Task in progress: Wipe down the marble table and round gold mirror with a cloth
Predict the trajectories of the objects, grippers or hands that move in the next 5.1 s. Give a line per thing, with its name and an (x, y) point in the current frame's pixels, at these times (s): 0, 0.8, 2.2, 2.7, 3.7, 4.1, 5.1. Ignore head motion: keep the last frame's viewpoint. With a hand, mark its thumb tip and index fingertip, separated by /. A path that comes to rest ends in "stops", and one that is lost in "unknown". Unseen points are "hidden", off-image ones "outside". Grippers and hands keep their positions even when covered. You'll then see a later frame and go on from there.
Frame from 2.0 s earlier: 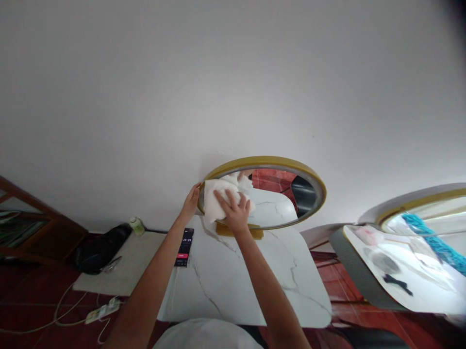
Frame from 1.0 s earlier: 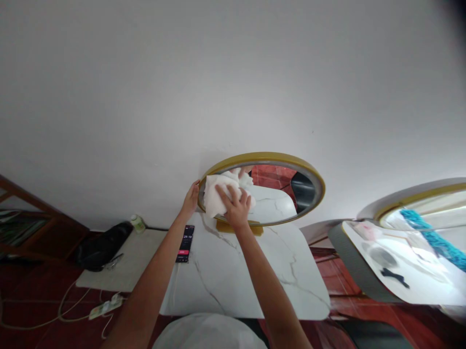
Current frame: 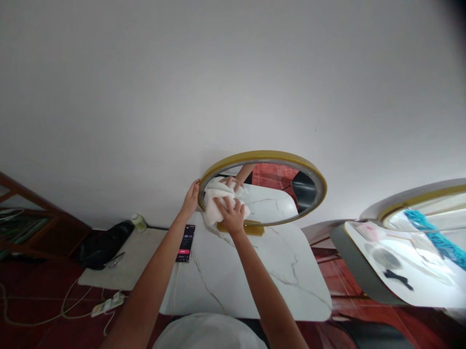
white cloth: (221, 207) (220, 205) (222, 195) (220, 217) (222, 200) (220, 214) (221, 216)
right hand: (223, 211)/(215, 199) (222, 209)/(214, 196) (225, 202)/(219, 189) (220, 218)/(213, 206) (224, 206)/(219, 192) (220, 216)/(213, 204) (221, 218)/(213, 207)

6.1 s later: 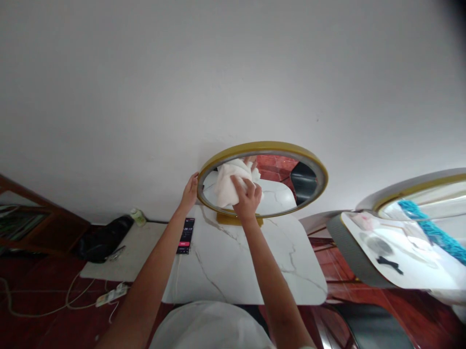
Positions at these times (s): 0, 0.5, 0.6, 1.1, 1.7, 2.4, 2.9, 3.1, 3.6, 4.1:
white cloth: (234, 184) (229, 206) (234, 196) (233, 208) (237, 183) (227, 185) (219, 211) (221, 197) (220, 212) (222, 186)
right hand: (235, 192)/(232, 179) (231, 209)/(225, 195) (235, 201)/(231, 187) (234, 210)/(229, 198) (238, 189)/(238, 176) (231, 192)/(227, 176) (220, 213)/(211, 201) (223, 202)/(215, 188) (220, 211)/(211, 200) (226, 193)/(220, 179)

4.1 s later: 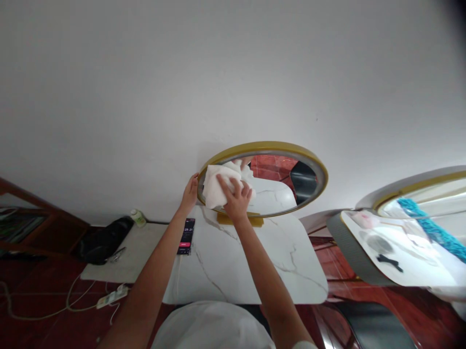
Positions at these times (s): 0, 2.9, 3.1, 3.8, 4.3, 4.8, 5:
white cloth: (222, 186) (227, 199) (234, 182) (236, 194) (258, 173) (230, 183) (232, 185)
right hand: (225, 193)/(219, 179) (230, 202)/(222, 189) (237, 190)/(232, 175) (238, 199)/(236, 184) (254, 181)/(273, 165) (234, 189)/(235, 172) (238, 190)/(235, 174)

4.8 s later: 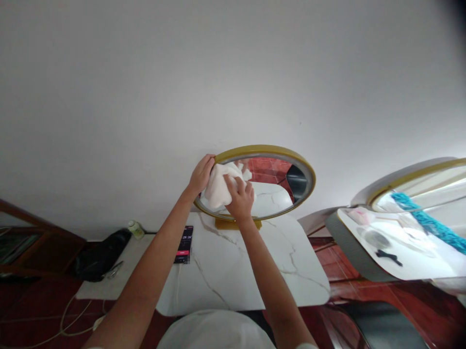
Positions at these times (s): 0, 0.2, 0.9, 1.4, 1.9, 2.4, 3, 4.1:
white cloth: (222, 187) (224, 189) (225, 192) (230, 187) (255, 177) (239, 179) (226, 191) (239, 183)
right hand: (226, 193)/(226, 176) (230, 193)/(226, 178) (229, 195)/(225, 181) (235, 192)/(235, 177) (256, 186)/(262, 172) (243, 188)/(246, 173) (230, 192)/(225, 177) (242, 190)/(245, 176)

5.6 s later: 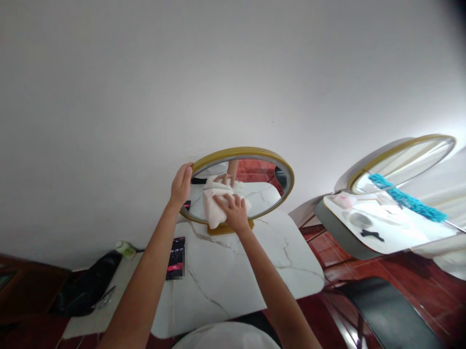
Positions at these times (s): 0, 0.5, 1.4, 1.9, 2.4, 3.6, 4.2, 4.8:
white cloth: (221, 207) (268, 213) (297, 194) (295, 191) (296, 184) (302, 190) (302, 187) (283, 222)
left hand: (190, 170)/(195, 165) (232, 165)/(231, 150) (293, 169)/(301, 158) (294, 169)/(297, 159) (295, 168)/(295, 159) (297, 168)/(298, 159) (298, 167)/(301, 158) (248, 226)/(246, 223)
right hand: (225, 210)/(216, 197) (272, 222)/(277, 205) (297, 197)/(294, 187) (295, 194)/(293, 184) (296, 187)/(294, 177) (303, 192)/(307, 182) (304, 194)/(311, 179) (283, 229)/(286, 218)

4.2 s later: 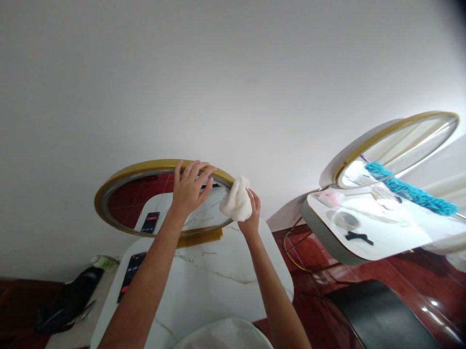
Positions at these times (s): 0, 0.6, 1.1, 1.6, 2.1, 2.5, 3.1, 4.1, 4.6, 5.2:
white cloth: (236, 200) (235, 236) (211, 237) (203, 240) (194, 243) (186, 247) (182, 249) (211, 246) (185, 253) (200, 250)
left hand: (211, 180)/(217, 168) (200, 242)/(198, 238) (177, 238)/(176, 234) (171, 241)/(172, 235) (168, 239)/(172, 236) (156, 253)/(159, 246) (161, 263)/(167, 248) (174, 260)/(176, 246) stops
right hand: (239, 207)/(246, 190) (235, 244)/(240, 230) (213, 233)/(218, 230) unknown

